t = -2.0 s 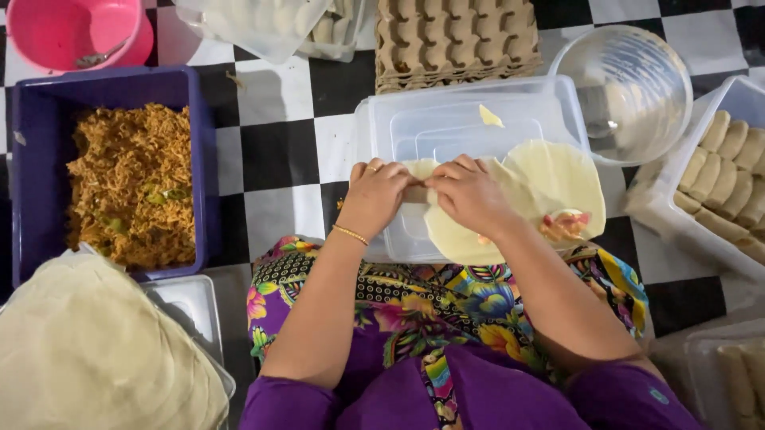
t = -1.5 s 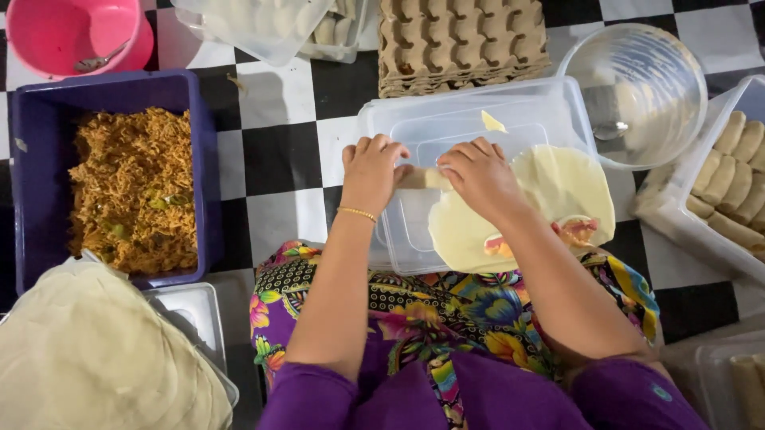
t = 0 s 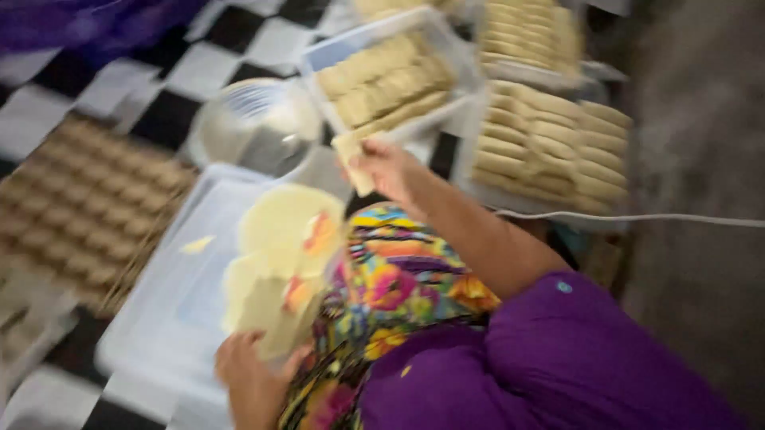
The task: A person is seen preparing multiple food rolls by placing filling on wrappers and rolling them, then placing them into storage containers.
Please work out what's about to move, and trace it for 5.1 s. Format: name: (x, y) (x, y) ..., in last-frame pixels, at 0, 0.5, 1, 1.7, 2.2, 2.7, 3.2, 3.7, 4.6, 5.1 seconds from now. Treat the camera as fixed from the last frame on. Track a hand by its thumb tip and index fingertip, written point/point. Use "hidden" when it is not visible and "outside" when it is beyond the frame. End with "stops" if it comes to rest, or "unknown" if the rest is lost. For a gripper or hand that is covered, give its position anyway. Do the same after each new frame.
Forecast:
pale filled spring roll: (354, 164) (597, 112) (551, 104) hidden hidden hidden hidden hidden hidden hidden
pale spring roll wrapper with filling: (293, 229) (293, 229) (293, 229) (293, 229) (274, 281) (278, 278) (267, 283) stops
right hand: (358, 163)/(345, 150) (602, 127)/(605, 100) (558, 110)/(556, 103) (334, 257)/(329, 248) (339, 271)/(340, 264) (322, 258)/(319, 254) (314, 287)/(300, 290) (343, 265)/(319, 255) (323, 273)/(319, 275) (332, 280)/(312, 274)

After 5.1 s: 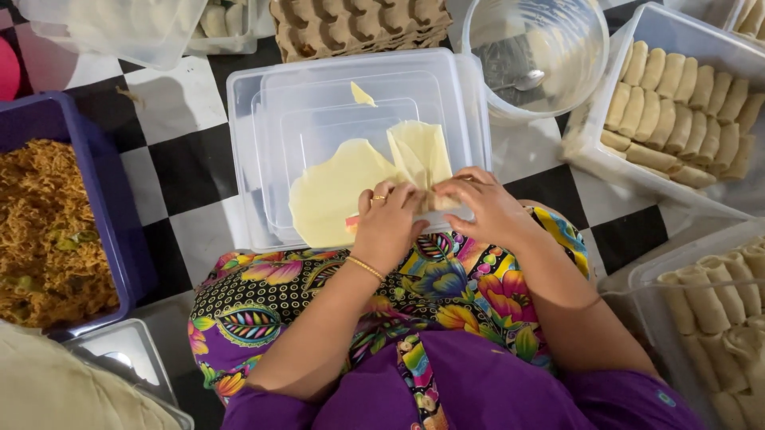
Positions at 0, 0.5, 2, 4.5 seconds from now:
pale spring roll wrapper with filling: (422, 168) (426, 158) (432, 113) hidden
left hand: (425, 223)/(421, 195) (414, 173)/(408, 161) (410, 129)/(417, 108) (196, 236)/(187, 232)
right hand: (449, 213)/(442, 193) (445, 172)/(443, 160) (451, 131)/(445, 96) (660, 186)/(663, 171)

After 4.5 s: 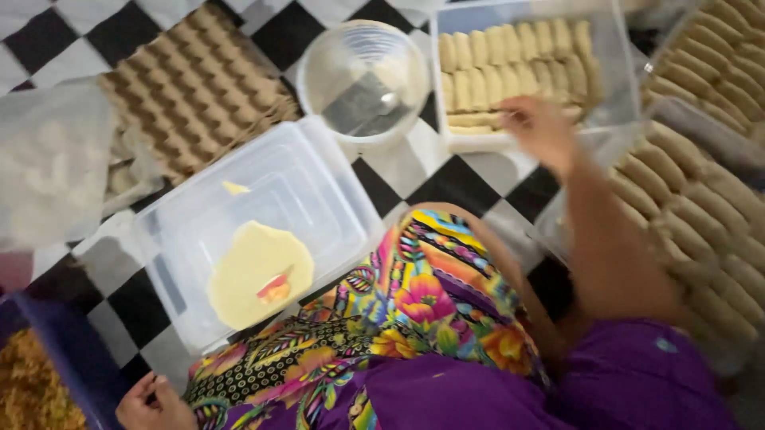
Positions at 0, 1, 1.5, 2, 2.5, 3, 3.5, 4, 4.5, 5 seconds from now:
round clear plastic bowl: (363, 84) (232, 168) outside outside outside outside outside outside stops
metal spoon: (379, 111) (242, 189) outside outside outside outside outside outside stops
left hand: (162, 382)/(155, 383) (132, 415)/(90, 393) outside outside outside outside outside outside outside outside
right hand: (506, 123)/(504, 109) (336, 201)/(328, 184) (245, 388)/(253, 375) outside outside outside outside outside (311, 244)/(259, 242) (308, 257)/(274, 242)

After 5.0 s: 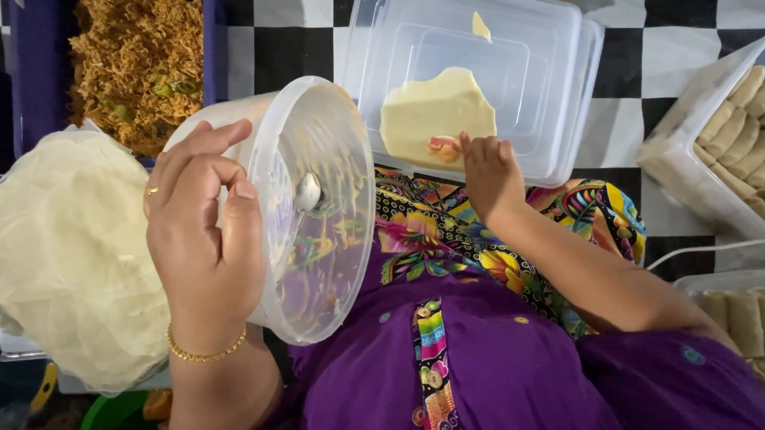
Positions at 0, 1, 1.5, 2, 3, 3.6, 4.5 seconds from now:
round clear plastic bowl: (277, 209) (271, 205) (270, 203) (275, 197) (290, 205) (294, 199) (283, 203)
metal spoon: (302, 211) (285, 208) (275, 206) hidden hidden (312, 178) (306, 172)
left hand: (247, 190)/(253, 197) (284, 139)/(264, 148) (272, 139)/(254, 149) (298, 149)/(273, 158) (306, 151)/(282, 158) (297, 145)/(281, 158) (298, 128)/(281, 141)
right hand: (483, 170)/(472, 130) (337, 222)/(309, 216) (356, 161)/(323, 150) (345, 230)/(312, 226) (461, 198)/(429, 174) (499, 152)/(455, 144) (469, 134)/(432, 105)

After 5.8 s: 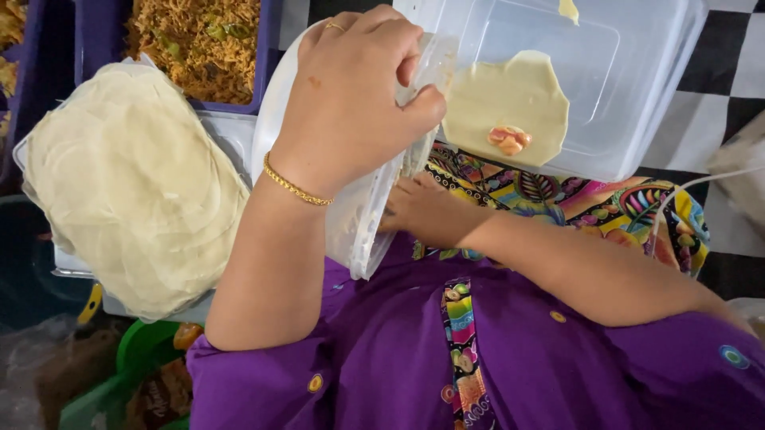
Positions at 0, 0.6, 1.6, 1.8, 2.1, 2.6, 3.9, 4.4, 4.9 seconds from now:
round clear plastic bowl: (353, 149) (365, 149) (361, 153) (365, 154) (362, 154) (366, 129) (350, 142) (371, 177) (377, 170)
metal spoon: hidden hidden hidden (389, 141) (375, 144) (409, 114) (389, 131) (398, 173) (406, 174)
left hand: (426, 89)/(400, 85) (423, 88)/(405, 78) (391, 98)/(366, 96) (388, 102)/(363, 100) (366, 97)/(336, 95) (270, 133)/(245, 139) (274, 225)/(240, 237) (314, 274)/(285, 263) (339, 273)/(303, 256)
right hand: (404, 225)/(380, 225) (449, 156)/(422, 132) (556, 141)/(505, 134) (546, 149)/(504, 141) (542, 142)/(508, 123) (548, 158)/(543, 118) (387, 222)/(347, 207) (349, 233)/(329, 233) (310, 269)/(275, 252)

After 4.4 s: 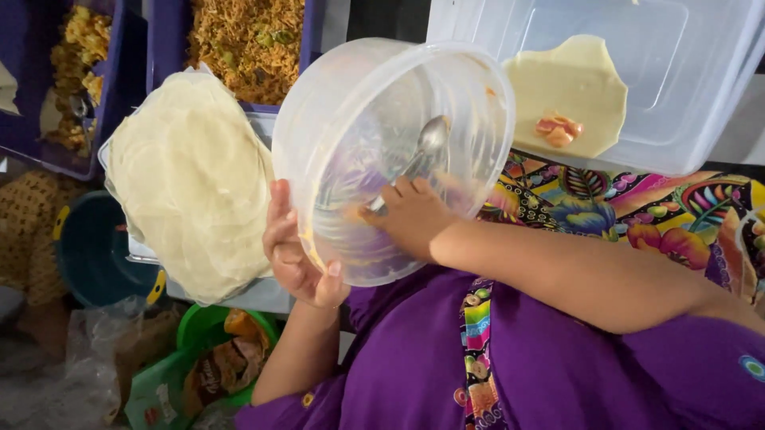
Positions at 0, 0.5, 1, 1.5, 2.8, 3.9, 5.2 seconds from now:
round clear plastic bowl: (392, 161) (398, 153) (395, 159) (435, 152) (449, 128) (448, 130) (384, 148)
metal spoon: (420, 155) (429, 155) (427, 158) hidden hidden (462, 138) (424, 174)
left hand: (339, 257)/(316, 247) (362, 256)/(333, 240) (344, 273)/(322, 255) (394, 273)/(364, 266) (429, 227)/(397, 236) (433, 219)/(397, 233) (330, 234)/(319, 247)
right hand: (384, 217)/(367, 217) (348, 252)/(315, 237) (424, 194)/(400, 205) (436, 189)/(432, 185) (457, 182)/(452, 186) (460, 189)/(451, 181) (614, 159)/(586, 115)

